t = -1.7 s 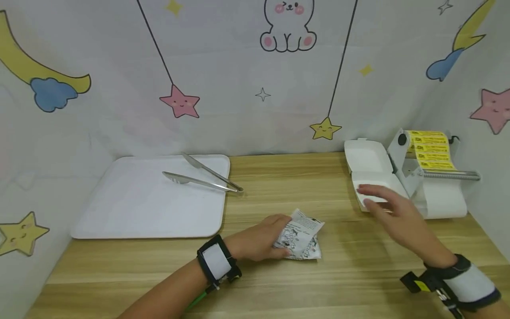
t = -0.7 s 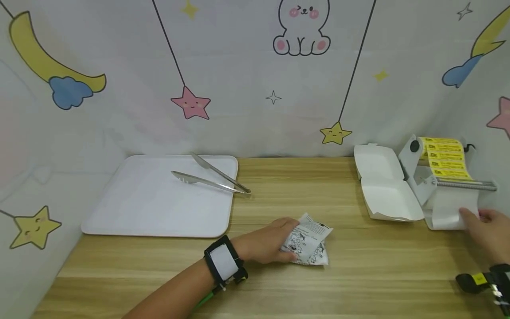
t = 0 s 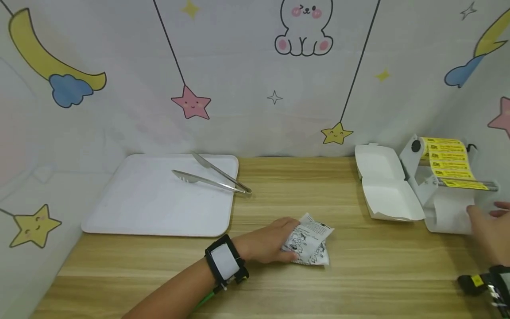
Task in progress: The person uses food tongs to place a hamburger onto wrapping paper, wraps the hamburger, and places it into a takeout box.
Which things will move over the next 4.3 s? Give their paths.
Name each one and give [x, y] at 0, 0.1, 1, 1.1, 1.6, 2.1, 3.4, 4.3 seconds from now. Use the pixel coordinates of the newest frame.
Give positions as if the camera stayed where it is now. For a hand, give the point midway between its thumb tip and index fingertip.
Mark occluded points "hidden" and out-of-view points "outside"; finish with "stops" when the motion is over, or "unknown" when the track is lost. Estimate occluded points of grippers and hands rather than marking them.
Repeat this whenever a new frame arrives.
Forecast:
yellow label sticker: [465, 184] [465, 184] [381, 214] [370, 217] [309, 239] [308, 237] [312, 249] [312, 247]

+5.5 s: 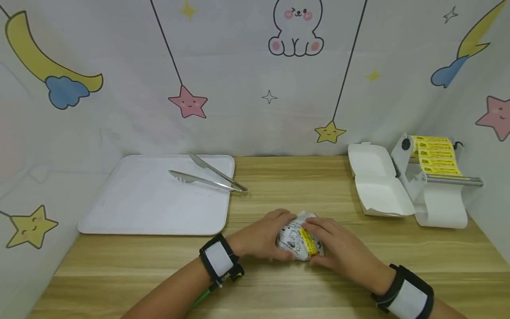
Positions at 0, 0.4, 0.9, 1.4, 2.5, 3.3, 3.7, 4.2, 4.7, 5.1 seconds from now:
hamburger wrapped in printed paper: [298, 237] [287, 227] stops
white and green clamshell takeout box: [377, 180] [377, 180] [377, 180] [378, 180] [368, 188] [346, 215] [332, 223] [316, 233] [317, 218] [317, 218]
left hand: [291, 233] [293, 221] [326, 202] [372, 218] [361, 240] [345, 285] [328, 292] [300, 302] [267, 239] [251, 235]
right hand: [300, 242] [318, 224] [364, 202] [388, 204] [381, 212] [361, 243] [347, 253] [332, 268] [326, 240] [289, 238]

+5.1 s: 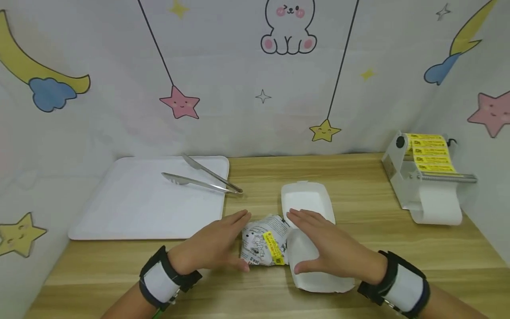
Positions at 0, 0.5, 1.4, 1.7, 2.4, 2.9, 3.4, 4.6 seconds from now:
hamburger wrapped in printed paper: [265, 241] [260, 243] [260, 242] [279, 242] [313, 250] [313, 249] [317, 252] [317, 252]
white and green clamshell takeout box: [311, 230] [311, 230] [311, 230] [311, 230] [311, 230] [311, 230] [311, 230] [323, 222]
yellow label sticker: [273, 248] [269, 246] [268, 244] [290, 244] [321, 254] stops
left hand: [246, 238] [248, 241] [249, 239] [269, 238] [300, 250] [303, 241] [283, 188] [279, 184]
right hand: [285, 240] [267, 239] [266, 239] [288, 240] [317, 251] [316, 250] [333, 208] [336, 199]

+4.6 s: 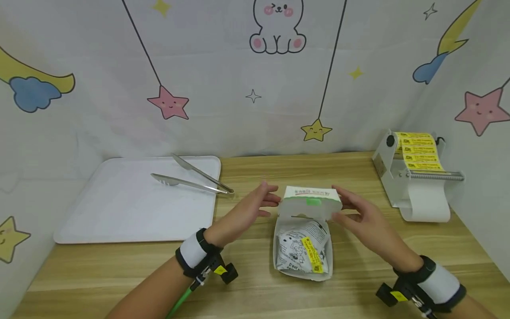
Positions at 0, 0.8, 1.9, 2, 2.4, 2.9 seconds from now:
white and green clamshell takeout box: [305, 226] [306, 244] [303, 241] stops
left hand: [269, 185] [289, 249] [291, 247] stops
right hand: [326, 199] [325, 246] [295, 255] stops

